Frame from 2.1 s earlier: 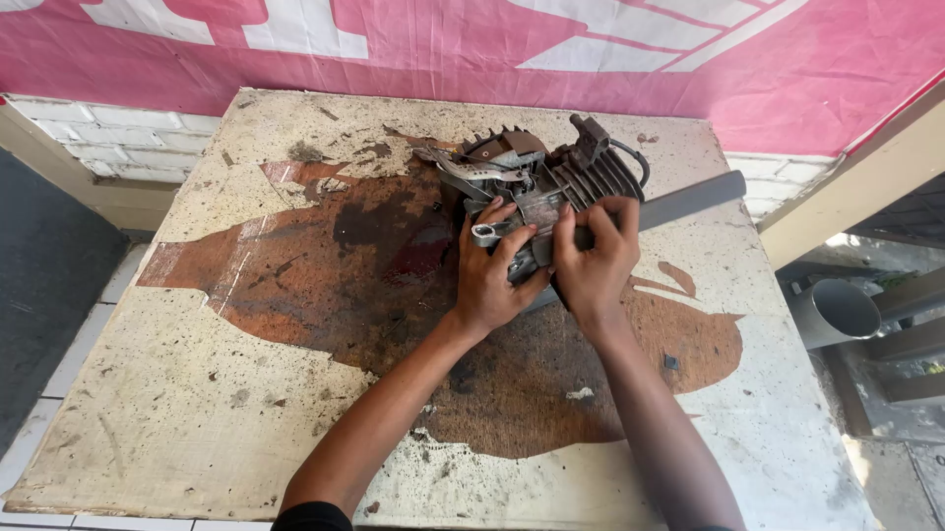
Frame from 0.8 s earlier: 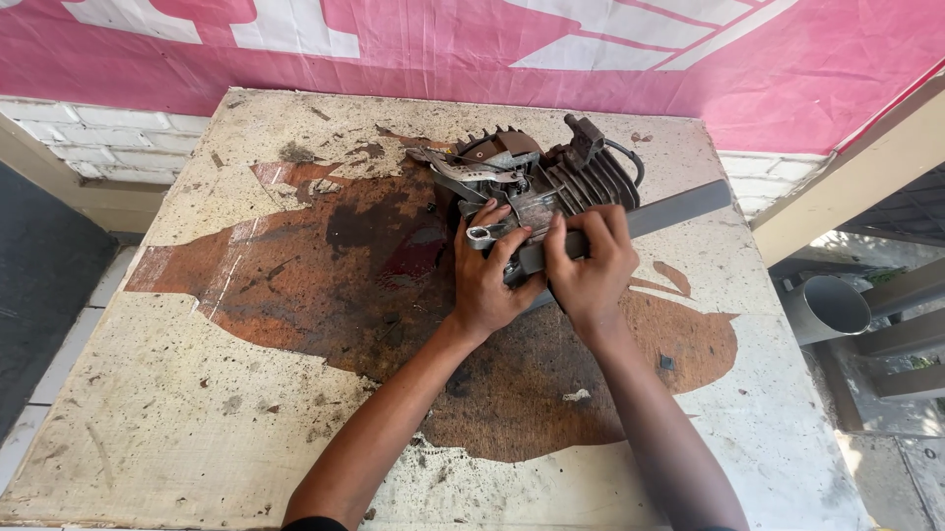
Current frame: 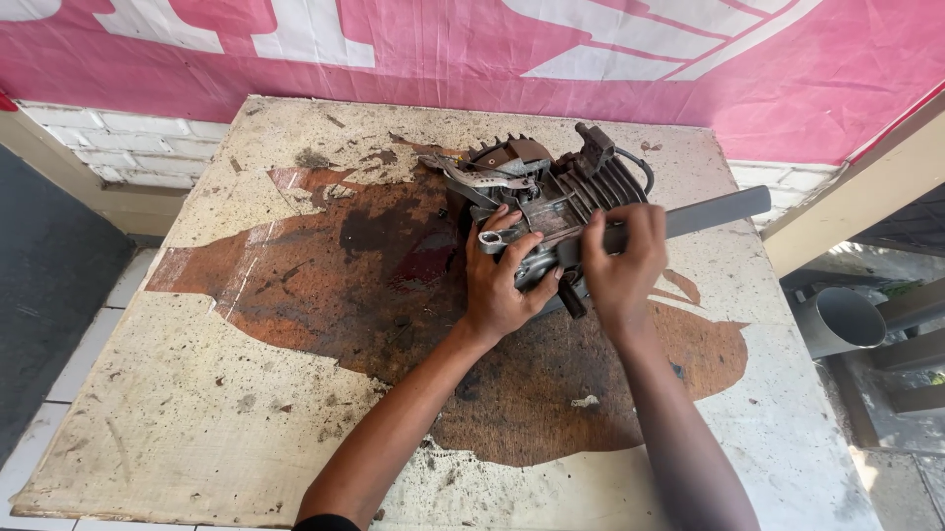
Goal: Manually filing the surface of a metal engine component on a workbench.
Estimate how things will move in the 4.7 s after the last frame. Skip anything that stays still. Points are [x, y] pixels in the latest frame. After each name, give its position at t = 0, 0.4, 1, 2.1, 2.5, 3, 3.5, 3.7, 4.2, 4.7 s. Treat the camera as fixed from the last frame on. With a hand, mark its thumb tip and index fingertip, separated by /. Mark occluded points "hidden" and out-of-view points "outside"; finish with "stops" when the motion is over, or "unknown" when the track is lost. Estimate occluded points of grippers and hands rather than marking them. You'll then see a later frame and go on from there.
long flat gray metal file: [673, 223] [685, 216] [652, 228] [684, 221] [679, 223] [691, 221] [681, 225] [652, 224] [669, 217] [693, 214]
right hand: [601, 214]/[597, 223] [613, 212]/[610, 224] [573, 224]/[572, 238] [615, 210]/[612, 227] [611, 211]/[607, 225] [617, 205]/[619, 215] [609, 212]/[608, 220] [569, 220]/[578, 228] [594, 211]/[598, 221] [612, 204]/[619, 215]

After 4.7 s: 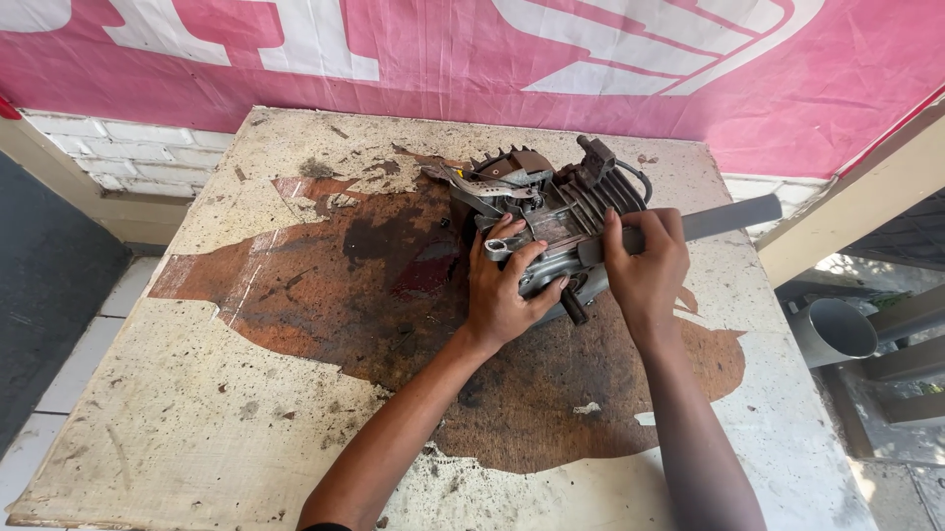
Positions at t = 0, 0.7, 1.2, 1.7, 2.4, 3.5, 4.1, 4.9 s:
long flat gray metal file: [690, 226] [652, 229] [666, 226] [676, 224] [641, 242] [681, 226] [658, 241] [686, 237]
right hand: [611, 216]/[619, 227] [568, 230]/[574, 240] [581, 226]/[589, 233] [597, 228]/[601, 235] [563, 241]/[565, 248] [576, 230]/[609, 232] [545, 243]/[572, 237] [588, 228]/[595, 239]

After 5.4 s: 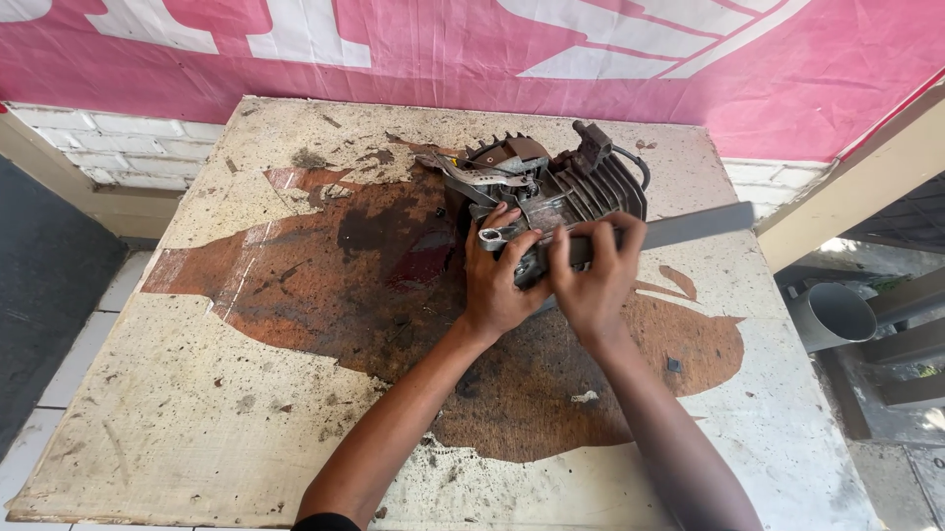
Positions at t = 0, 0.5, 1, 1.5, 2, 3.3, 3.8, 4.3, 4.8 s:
long flat gray metal file: [654, 233] [647, 223] [664, 214] [683, 213] [688, 214] [675, 222] [666, 227] [642, 231] [636, 231]
right hand: [563, 225]/[572, 234] [550, 229]/[563, 236] [572, 219]/[584, 228] [595, 213]/[603, 221] [598, 216]/[607, 222] [591, 216]/[602, 220] [578, 217]/[598, 221] [554, 230]/[572, 235] [548, 233]/[569, 239]

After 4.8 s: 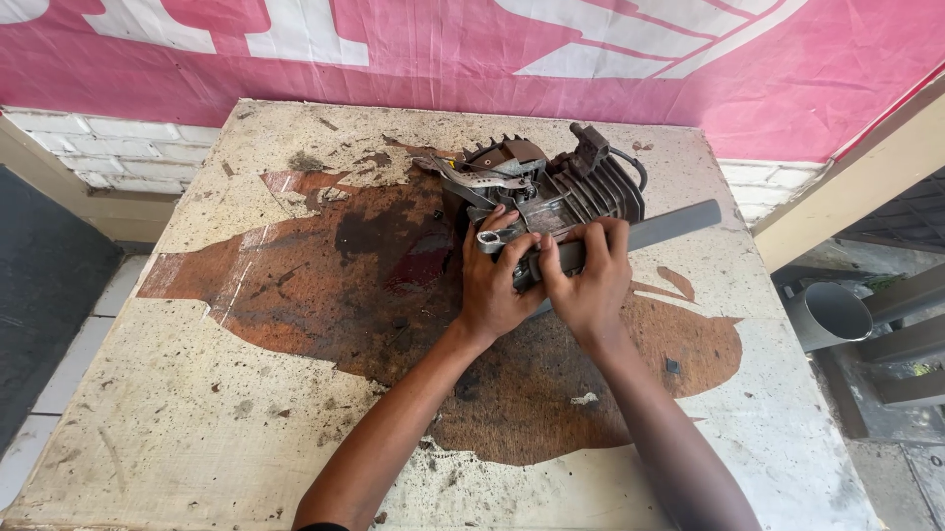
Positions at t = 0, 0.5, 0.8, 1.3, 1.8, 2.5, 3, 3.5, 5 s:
long flat gray metal file: [633, 236] [648, 227] [633, 237] [635, 233] [651, 224] [643, 232] [644, 226] [657, 218] [676, 223]
right hand: [545, 238]/[567, 243] [562, 225]/[579, 235] [547, 238]/[565, 243] [550, 236]/[562, 243] [561, 229]/[580, 229] [554, 236]/[566, 236] [551, 238]/[565, 233] [566, 225]/[579, 225] [584, 217]/[594, 222]

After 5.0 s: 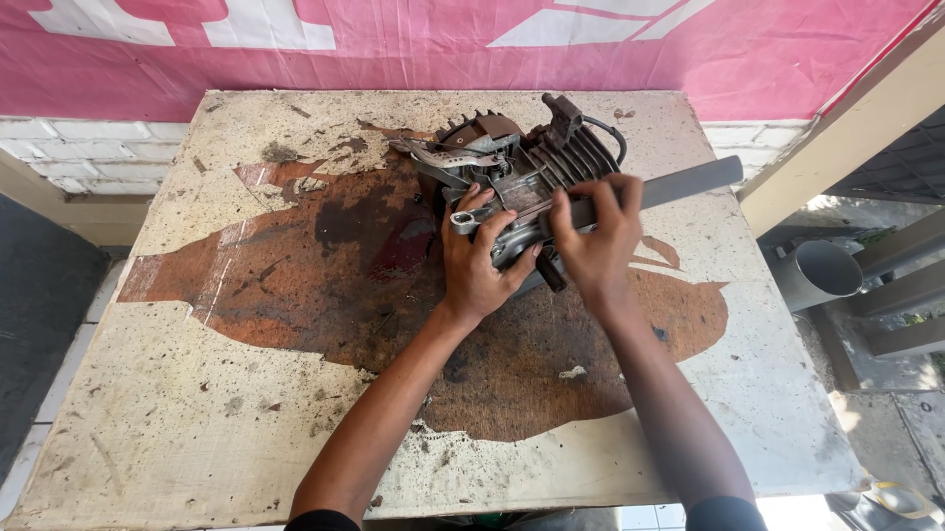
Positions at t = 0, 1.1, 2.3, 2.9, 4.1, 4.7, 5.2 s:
long flat gray metal file: [648, 193] [627, 191] [621, 199] [637, 190] [640, 187] [614, 198] [621, 190]
right hand: [556, 192]/[567, 197] [541, 200]/[558, 204] [527, 206]/[546, 211] [552, 193]/[571, 195] [560, 187]/[573, 202] [522, 210]/[539, 219] [519, 208]/[549, 195]

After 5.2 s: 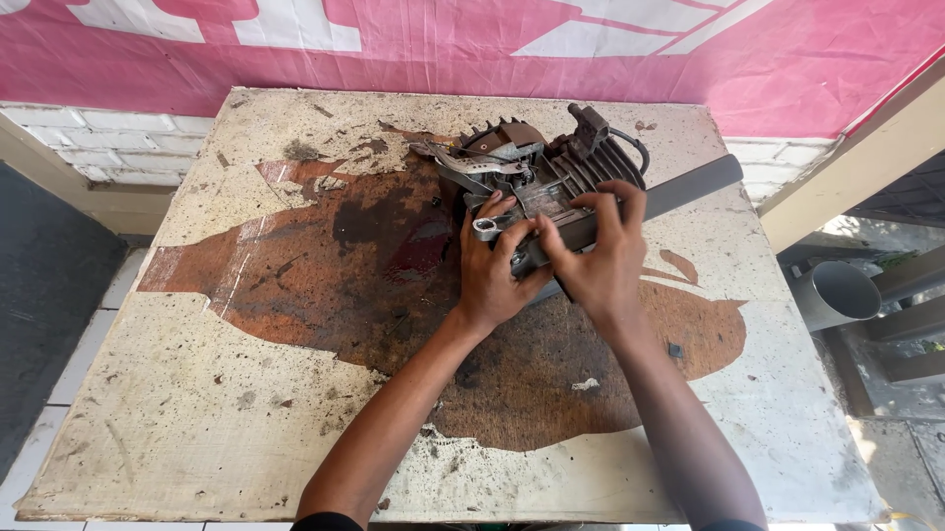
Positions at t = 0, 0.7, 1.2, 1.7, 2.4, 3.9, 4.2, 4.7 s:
long flat gray metal file: [648, 202] [653, 211] [639, 211] [645, 209] [661, 208] [671, 202] [651, 208] [669, 204]
right hand: [543, 216]/[574, 204] [547, 220]/[585, 214] [537, 224]/[570, 214] [543, 218]/[576, 219] [560, 210]/[593, 214] [573, 204]/[610, 191] [557, 209]/[595, 195] [572, 201]/[613, 192]

